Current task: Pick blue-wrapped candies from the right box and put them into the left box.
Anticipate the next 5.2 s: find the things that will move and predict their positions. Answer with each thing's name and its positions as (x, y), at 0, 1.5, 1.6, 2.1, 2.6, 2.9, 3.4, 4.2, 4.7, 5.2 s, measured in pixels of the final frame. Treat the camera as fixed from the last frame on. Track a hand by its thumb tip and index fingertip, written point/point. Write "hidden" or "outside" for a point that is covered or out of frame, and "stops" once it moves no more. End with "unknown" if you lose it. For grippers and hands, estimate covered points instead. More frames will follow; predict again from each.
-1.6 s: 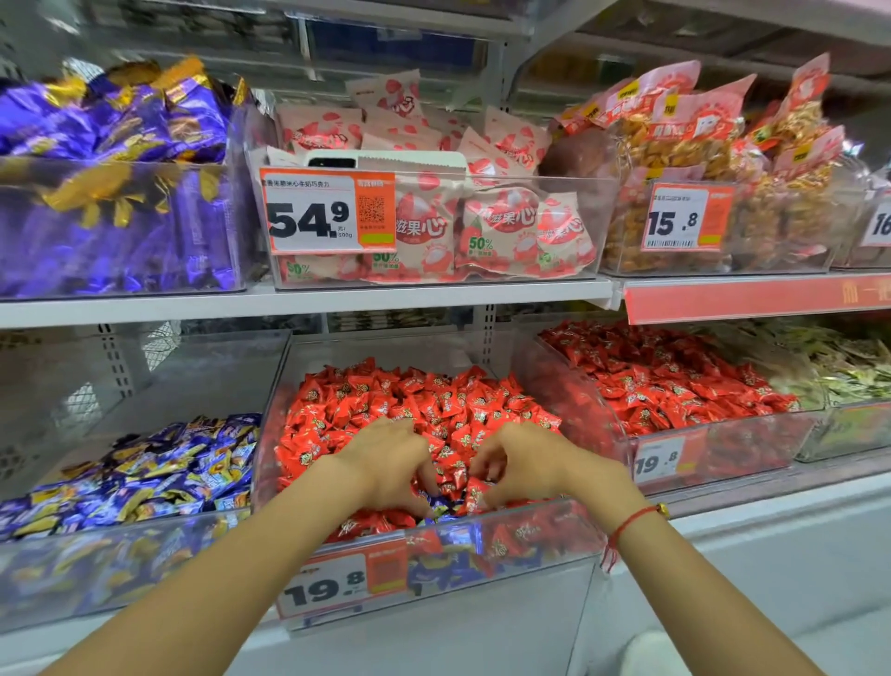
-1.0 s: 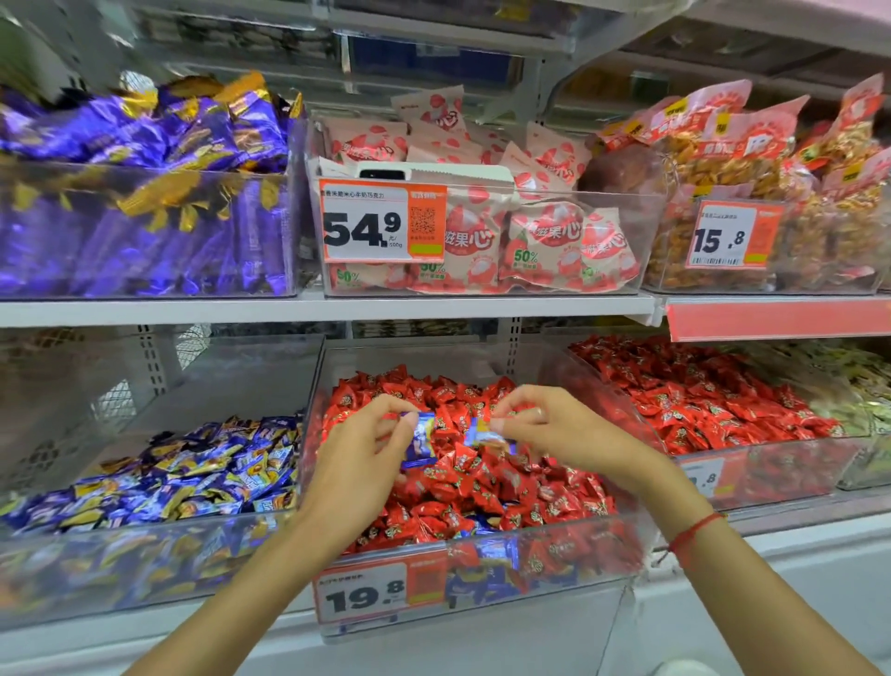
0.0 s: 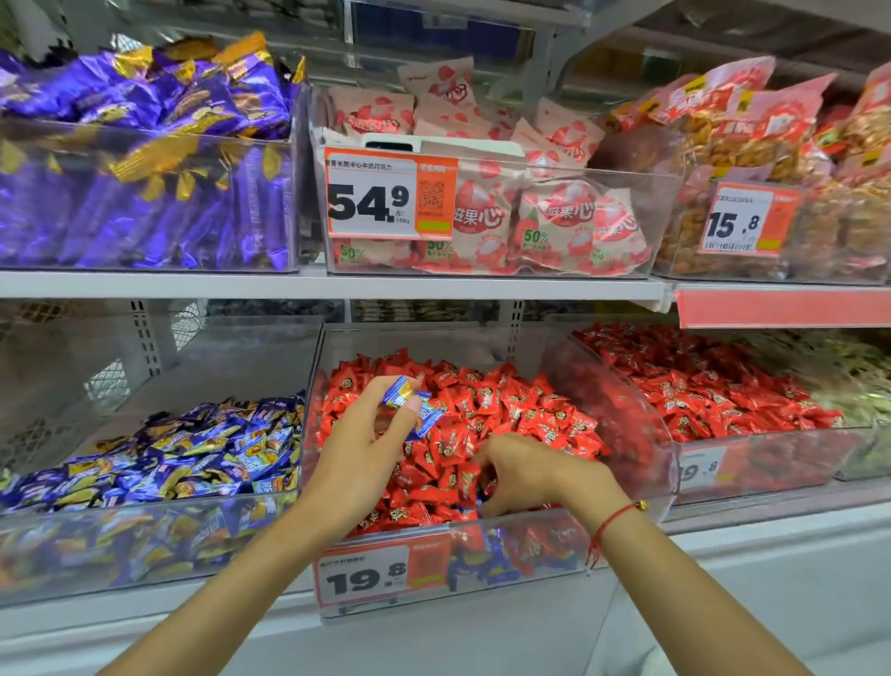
blue-wrapped candy: (400, 393) (421, 404) (417, 408) (405, 406) (411, 413) (289, 367) hidden hidden hidden hidden
blue-wrapped candy: (425, 415) (448, 434) (442, 439) (427, 426) hidden hidden hidden hidden hidden hidden
blue-wrapped candy: hidden (442, 398) (434, 402) (440, 410) (455, 423) (320, 360) hidden hidden hidden hidden
blue-wrapped candy: hidden hidden hidden (492, 478) (444, 387) (301, 333) hidden hidden hidden hidden
blue-wrapped candy: hidden hidden hidden hidden hidden hidden hidden (511, 435) (420, 392) (417, 398)
left hand: (421, 392)/(431, 381) (445, 409)/(437, 356) (446, 419)/(435, 358) (437, 401)/(440, 392) (456, 413)/(455, 405) (332, 359)/(329, 350) (359, 397)/(369, 388) (448, 460)/(453, 451) (421, 386)/(421, 360) (418, 394)/(420, 365)
right hand: (476, 518)/(485, 500) (442, 392)/(439, 386) (439, 392)/(437, 396) (493, 479)/(497, 475) (451, 381)/(441, 383) (482, 434)/(472, 436) (507, 467)/(494, 459) (514, 423)/(523, 425) (480, 443)/(470, 432) (516, 433)/(503, 421)

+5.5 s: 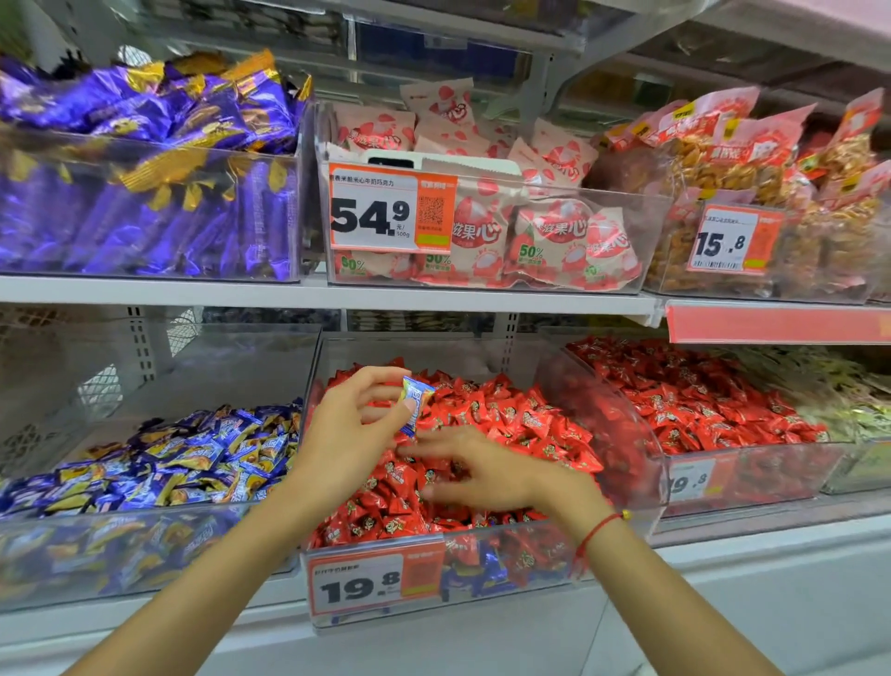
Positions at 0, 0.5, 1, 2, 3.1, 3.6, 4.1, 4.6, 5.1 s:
blue-wrapped candy: (414, 403) (400, 383) (422, 397) (423, 409) (409, 393) (417, 405) (405, 394) (392, 396) (398, 399)
blue-wrapped candy: hidden (456, 473) (456, 473) (446, 407) (438, 379) (443, 394) (438, 384) (428, 386) (430, 386)
blue-wrapped candy: hidden hidden hidden hidden (462, 472) (461, 410) (448, 382) (435, 384) hidden
blue-wrapped candy: hidden hidden hidden hidden hidden hidden hidden (469, 444) (456, 386)
left hand: (412, 397)/(413, 370) (399, 380)/(400, 354) (420, 394)/(422, 373) (433, 407)/(427, 391) (427, 390)/(418, 360) (438, 405)/(430, 387) (433, 396)/(428, 378) (418, 396)/(413, 378) (421, 398)/(412, 381)
right hand: (419, 496)/(399, 449) (487, 454)/(473, 445) (456, 470)/(463, 440) (449, 400)/(444, 410) (471, 462)/(470, 458) (472, 403)/(462, 404) (488, 433)/(493, 429) (482, 446)/(477, 451) (467, 383)/(455, 386)

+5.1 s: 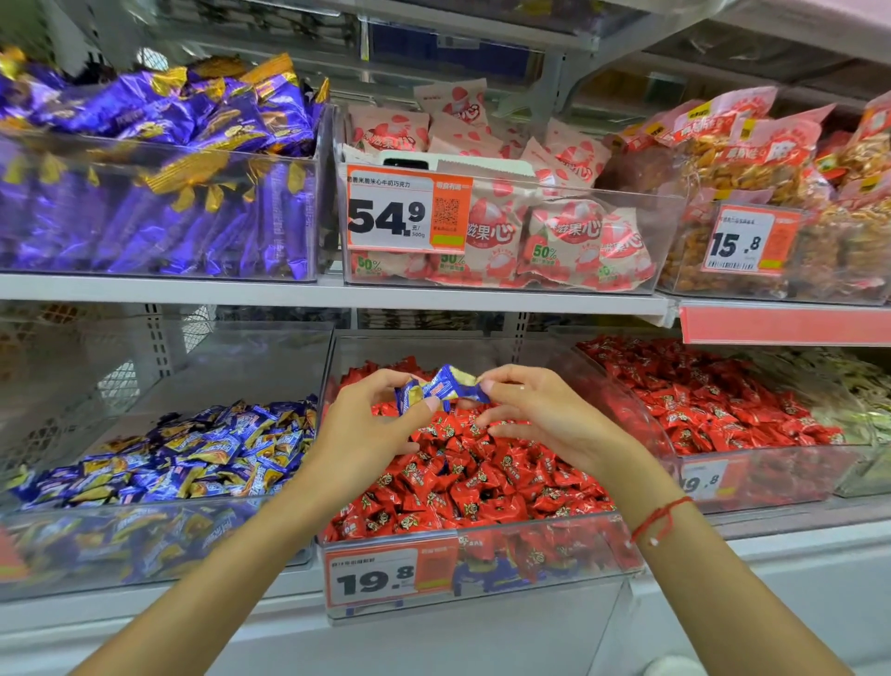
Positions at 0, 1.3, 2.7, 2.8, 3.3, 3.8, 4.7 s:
blue-wrapped candy: hidden hidden (444, 466) (444, 466) (454, 436) (427, 394) (394, 382)
blue-wrapped candy: hidden hidden hidden hidden (447, 474) (447, 474) (421, 394)
left hand: (435, 396)/(426, 380) (271, 416)/(236, 394) (403, 463)/(418, 458) (402, 456)/(420, 449) (432, 439)/(432, 400) (427, 405)/(423, 385) (406, 393)/(419, 384)
right hand: (480, 382)/(468, 385) (461, 420)/(452, 426) (445, 491)/(439, 449) (440, 483)/(432, 448) (449, 460)/(451, 455) (420, 414)/(423, 394) (426, 377)/(413, 394)

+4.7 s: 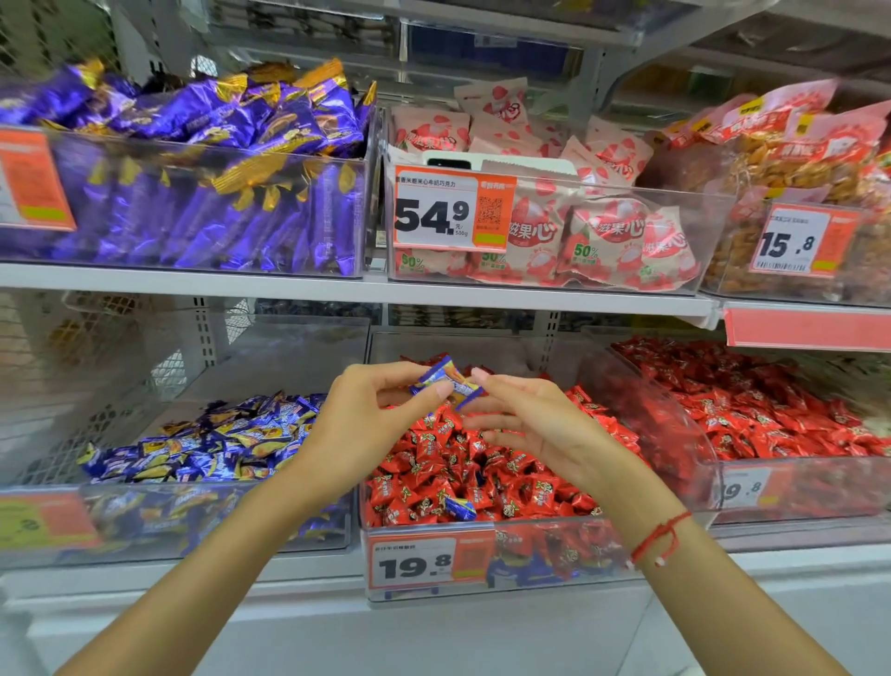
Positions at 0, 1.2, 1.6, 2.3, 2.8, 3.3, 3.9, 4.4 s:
blue-wrapped candy: (436, 376) (317, 385) hidden hidden hidden hidden hidden hidden
blue-wrapped candy: (462, 389) (324, 384) hidden hidden hidden hidden hidden hidden
blue-wrapped candy: (459, 507) hidden hidden (468, 406) (347, 376) hidden hidden hidden
left hand: (448, 387)/(460, 379) (323, 387)/(316, 369) (392, 425)/(396, 404) (465, 410)/(466, 380) (349, 381)/(348, 347) (354, 425)/(417, 391) (553, 524)/(583, 479) (513, 447)/(542, 413)
right hand: (465, 373)/(452, 389) (467, 364)/(457, 374) (478, 484)/(464, 473) (472, 425)/(460, 416) (486, 418)/(476, 405) (541, 454)/(520, 444) (632, 476)/(604, 464) (629, 483)/(608, 474)

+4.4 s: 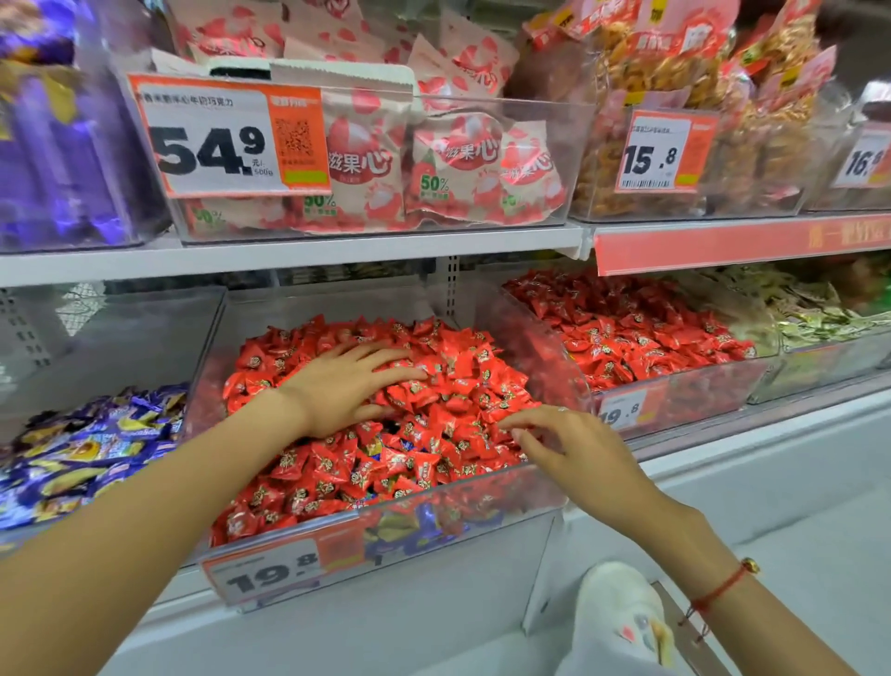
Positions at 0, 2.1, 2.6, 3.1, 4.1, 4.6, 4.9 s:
handful of blue-wrapped candies: hidden hidden hidden (405, 448) (426, 385) (409, 389) (395, 406)
red-wrapped candy: hidden hidden hidden hidden (387, 383) (369, 404) hidden
left hand: (400, 411)/(430, 369) (317, 487)/(365, 414) (311, 484)/(359, 417) (339, 481)/(353, 408) (370, 379)/(387, 367) (369, 366)/(386, 374) (338, 374)/(344, 366)
right hand: (513, 432)/(493, 425) (406, 454)/(386, 436) unknown

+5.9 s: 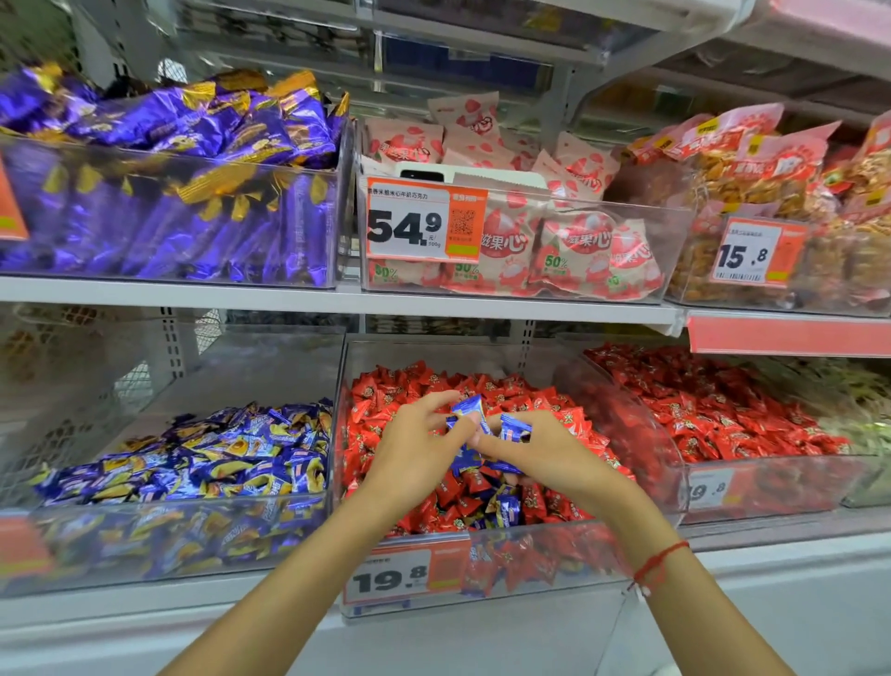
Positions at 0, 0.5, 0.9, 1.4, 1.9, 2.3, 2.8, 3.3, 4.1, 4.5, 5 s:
handful of blue-wrapped candies: (510, 429) (488, 439) (330, 402) hidden hidden hidden hidden hidden hidden hidden hidden
blue-wrapped candy: (469, 413) (401, 366) (236, 394) hidden hidden hidden hidden hidden hidden hidden hidden
blue-wrapped candy: hidden hidden hidden hidden (477, 458) (465, 441) (451, 410) (453, 431) (405, 378) hidden hidden
blue-wrapped candy: hidden hidden hidden hidden (517, 470) (522, 436) (469, 433) (458, 450) (408, 397) hidden hidden
blue-wrapped candy: hidden hidden hidden hidden (504, 509) (504, 509) (504, 509) (504, 497) (448, 376) hidden hidden
left hand: (479, 410)/(468, 387) (408, 348)/(408, 346) (250, 385)/(248, 379) (331, 367)/(352, 358) (461, 454)/(460, 442) (470, 438)/(463, 426) (459, 410)/(465, 418) (468, 428)/(460, 423) (418, 371)/(412, 381) (263, 402)/(257, 384) (440, 431)/(459, 425)
right hand: (466, 430)/(475, 459) (469, 384)/(470, 435) (328, 390)/(309, 387) (419, 420)/(402, 415) (507, 465)/(517, 460) (532, 445)/(546, 445) (466, 424)/(467, 423) (502, 517)/(524, 502) (446, 382)/(440, 368) (299, 406)/(285, 388) (551, 426)/(540, 427)

